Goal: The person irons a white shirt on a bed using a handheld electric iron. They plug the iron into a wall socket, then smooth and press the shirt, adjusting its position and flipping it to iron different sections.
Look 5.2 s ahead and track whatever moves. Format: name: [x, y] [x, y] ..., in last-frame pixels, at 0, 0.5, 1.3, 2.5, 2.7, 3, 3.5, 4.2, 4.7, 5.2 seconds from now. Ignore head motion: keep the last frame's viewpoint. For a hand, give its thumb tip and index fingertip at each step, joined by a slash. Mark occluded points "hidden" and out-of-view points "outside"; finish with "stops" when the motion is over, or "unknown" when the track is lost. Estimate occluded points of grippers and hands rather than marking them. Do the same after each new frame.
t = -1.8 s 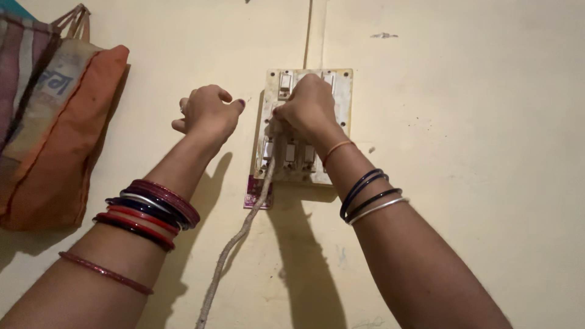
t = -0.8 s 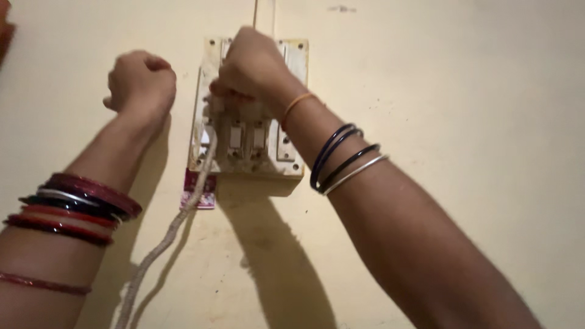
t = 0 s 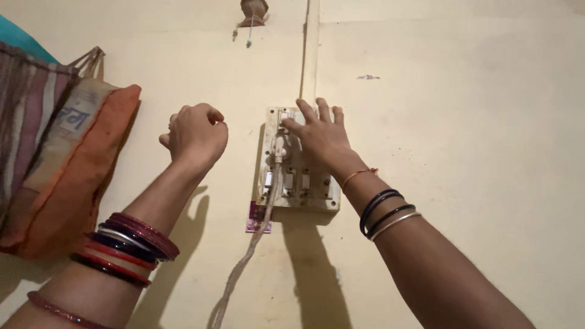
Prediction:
white electric plug with cord: [281, 147] [281, 147] [281, 147] [279, 135] [276, 140] [282, 149] [285, 159] [288, 151] [283, 149] [288, 157]
left hand: [217, 130]/[220, 124] [219, 135]/[221, 129] [260, 131]/[256, 138] [274, 132]/[268, 129] [272, 139]/[264, 134] [278, 142]/[265, 137] [271, 154]/[266, 152] [248, 143]/[250, 146] [250, 145]/[251, 150] [252, 145]/[254, 149]
right hand: [305, 145]/[286, 122] [301, 140]/[287, 121] [301, 117]/[289, 108] [308, 124]/[297, 117] [310, 120]/[299, 114] [293, 122]/[282, 116] [284, 144]/[286, 137] [291, 132]/[293, 126] [279, 143]/[293, 138] [290, 143]/[294, 149]

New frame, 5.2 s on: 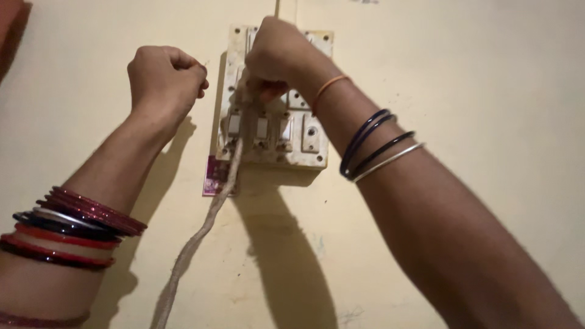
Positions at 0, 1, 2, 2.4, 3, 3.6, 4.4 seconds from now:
white electric plug with cord: [248, 90] [271, 47] stops
left hand: [198, 72]/[201, 79] [152, 117]/[131, 85] [87, 228]/[60, 187] [11, 264]/outside outside unknown
right hand: [250, 71]/[256, 78] [169, 77]/[162, 47] [133, 212]/[131, 167] [108, 237]/[106, 184] outside unknown

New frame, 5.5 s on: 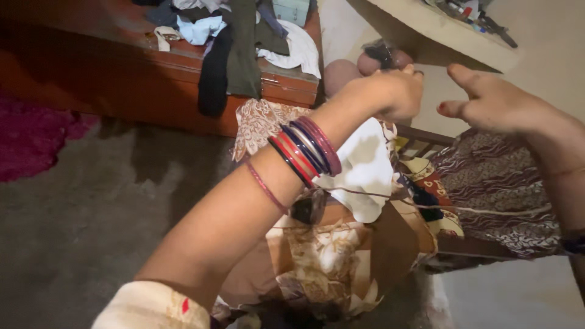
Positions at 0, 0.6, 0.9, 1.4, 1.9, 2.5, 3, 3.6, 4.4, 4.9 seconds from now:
left hand: [397, 111]/[412, 81] [404, 112]/[411, 88] [394, 115]/[402, 95] [416, 93]/[422, 64] [568, 102]/outside unknown
right hand: [443, 108]/[458, 65] [432, 115]/[436, 73] [429, 115]/[439, 74] [473, 106]/[487, 60] outside unknown

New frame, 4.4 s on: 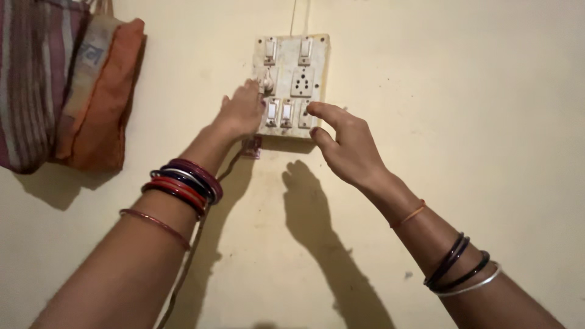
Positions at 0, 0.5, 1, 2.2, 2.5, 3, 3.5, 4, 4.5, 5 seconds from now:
white electric plug with cord: [266, 84] [261, 88] [261, 89] [261, 65] [274, 81] [268, 85] [303, 109] [340, 100] [340, 100] hidden
left hand: [260, 103]/[255, 86] [254, 86]/[251, 87] [255, 84]/[244, 82] [263, 59]/[253, 59] [272, 65]/[259, 60] [270, 69]/[251, 64] [302, 111]/[290, 105] [298, 135]/[287, 117] [247, 157]/[236, 125] [187, 250]/[175, 186]
right hand: [314, 131]/[310, 107] [330, 102]/[326, 82] [309, 77]/[304, 62] [333, 28]/[321, 14] [316, 50]/[307, 39] [320, 71]/[313, 55] [340, 131]/[335, 111] [322, 158]/[326, 123] [267, 165]/[269, 124] [220, 232]/[217, 179]

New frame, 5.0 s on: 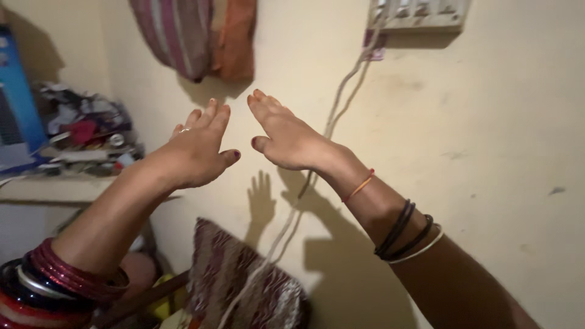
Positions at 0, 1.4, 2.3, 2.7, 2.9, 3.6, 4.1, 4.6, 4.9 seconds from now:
left hand: [236, 156]/[223, 106] outside outside outside unknown
right hand: [257, 142]/[254, 98] outside outside outside outside outside unknown

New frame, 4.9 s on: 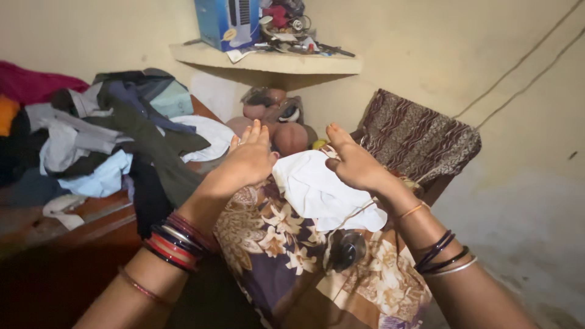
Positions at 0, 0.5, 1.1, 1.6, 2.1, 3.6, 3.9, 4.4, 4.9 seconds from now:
left hand: [276, 156]/[264, 126] [271, 163]/[265, 132] [270, 176]/[272, 154] [287, 199]/[280, 178] [287, 217]/[280, 200] [309, 207]/[308, 192] [307, 212]/[306, 197] [308, 217]/[309, 203] [308, 219]/[314, 208]
right hand: [331, 160]/[332, 125] [317, 178]/[325, 148] [290, 193]/[306, 168] [288, 213]/[302, 196] [290, 223]/[303, 213] [303, 217]/[314, 207] [305, 217]/[316, 209] [304, 221]/[313, 213] [305, 222]/[312, 214]

